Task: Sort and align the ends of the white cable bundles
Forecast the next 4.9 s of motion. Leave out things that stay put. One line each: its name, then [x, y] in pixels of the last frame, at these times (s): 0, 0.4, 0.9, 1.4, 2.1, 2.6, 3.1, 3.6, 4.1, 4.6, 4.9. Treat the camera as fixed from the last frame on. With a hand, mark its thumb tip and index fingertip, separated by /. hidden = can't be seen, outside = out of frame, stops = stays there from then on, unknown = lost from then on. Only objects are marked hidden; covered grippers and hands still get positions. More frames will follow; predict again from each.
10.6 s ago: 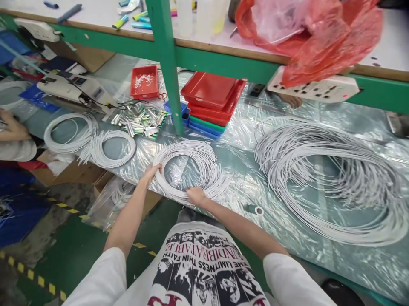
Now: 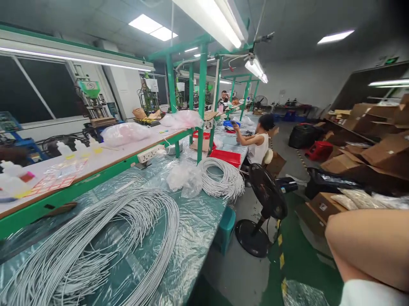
long looped white cable bundle: [102, 251] [102, 251] [102, 251] [102, 251] [102, 251] [102, 251] [133, 238] [134, 242] [138, 234] [136, 240] [137, 241]

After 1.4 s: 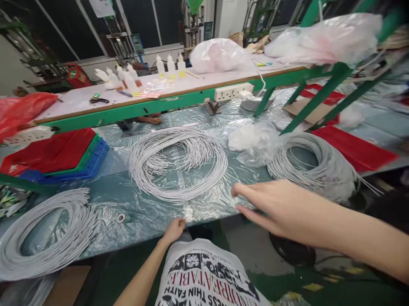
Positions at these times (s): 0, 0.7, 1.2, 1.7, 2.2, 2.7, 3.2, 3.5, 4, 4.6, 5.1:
long looped white cable bundle: [178, 164] [178, 164] [178, 164] [187, 164] [186, 166] [191, 163] [190, 164] [190, 165] [189, 165] [190, 163] [192, 161]
left hand: [184, 223]/[186, 227] [202, 194]/[202, 185] [202, 195]/[204, 190] [205, 202]/[206, 198] [207, 205]/[207, 205] [208, 212]/[211, 209] [215, 156]/[213, 168] [222, 161]/[219, 175] [214, 153]/[214, 163] [210, 153]/[209, 161] [209, 149]/[214, 154]
right hand: [236, 203]/[238, 195] [214, 203]/[212, 204] [215, 193]/[213, 194] [212, 185]/[211, 190] [217, 181]/[215, 186] [241, 163]/[232, 173] [222, 177]/[222, 191] [225, 176]/[225, 191] [224, 179]/[225, 193] [224, 180]/[222, 195] [224, 172]/[218, 188]

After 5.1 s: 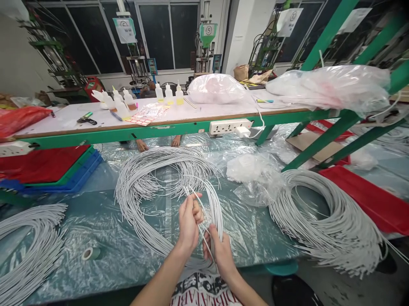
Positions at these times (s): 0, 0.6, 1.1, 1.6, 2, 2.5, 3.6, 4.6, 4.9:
left hand: [193, 192]/[201, 195] [188, 184]/[191, 196] [197, 204]/[200, 214] [205, 211]/[202, 215] [201, 210]/[200, 217] [199, 211]/[204, 219] [205, 214]/[206, 228] [194, 198]/[196, 211] [200, 201]/[202, 208]
right hand: [210, 222]/[202, 240] [214, 213]/[208, 228] [214, 215]/[203, 237] [207, 216]/[200, 237] [204, 216]/[203, 236] [202, 215]/[201, 230] [209, 216]/[200, 218] [210, 211]/[208, 231] [205, 215]/[204, 234]

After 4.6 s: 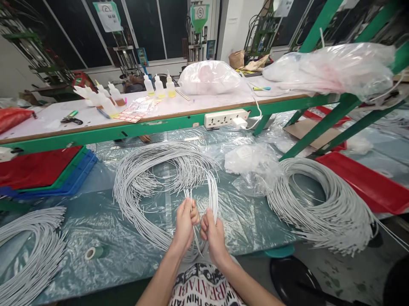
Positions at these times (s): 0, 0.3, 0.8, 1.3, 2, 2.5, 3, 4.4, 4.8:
left hand: [190, 195]/[193, 208] [197, 198]/[199, 204] [200, 209]/[197, 207] [199, 210]/[197, 213] [189, 200]/[188, 204] [177, 180]/[177, 184] [169, 189]/[178, 191] [171, 191]/[183, 191] [178, 190]/[187, 196]
right hand: [208, 207]/[207, 226] [202, 212]/[203, 229] [195, 219]/[191, 232] [193, 221]/[193, 236] [196, 218]/[193, 232] [193, 223]/[193, 240] [196, 225]/[197, 242] [198, 224]/[198, 241] [195, 229]/[197, 245]

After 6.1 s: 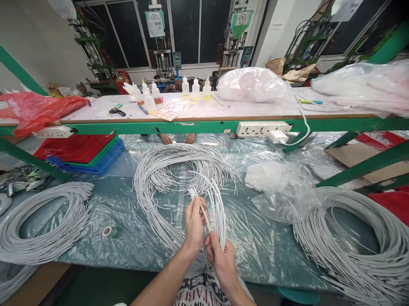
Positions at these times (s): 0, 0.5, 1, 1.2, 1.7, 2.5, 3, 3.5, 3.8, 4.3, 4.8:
long looped white cable bundle: [180, 204] [189, 203] [182, 205] [183, 205] [181, 204] [179, 204] [180, 203] [179, 203] [178, 203] [182, 202] [183, 203]
left hand: [198, 195]/[205, 208] [189, 182]/[192, 193] [212, 191]/[215, 200] [205, 191]/[208, 203] [199, 188]/[201, 199] [213, 204]/[208, 214] [198, 187]/[200, 193] [209, 197]/[210, 204] [199, 196]/[200, 213] [213, 204]/[209, 210] [220, 209]/[215, 224]
right hand: [211, 231]/[205, 246] [229, 222]/[220, 234] [218, 230]/[209, 246] [221, 225]/[210, 235] [218, 228]/[214, 249] [215, 222]/[208, 230] [211, 230]/[208, 247] [210, 230]/[207, 244] [209, 229]/[205, 245] [220, 221]/[221, 242] [219, 222]/[212, 236]

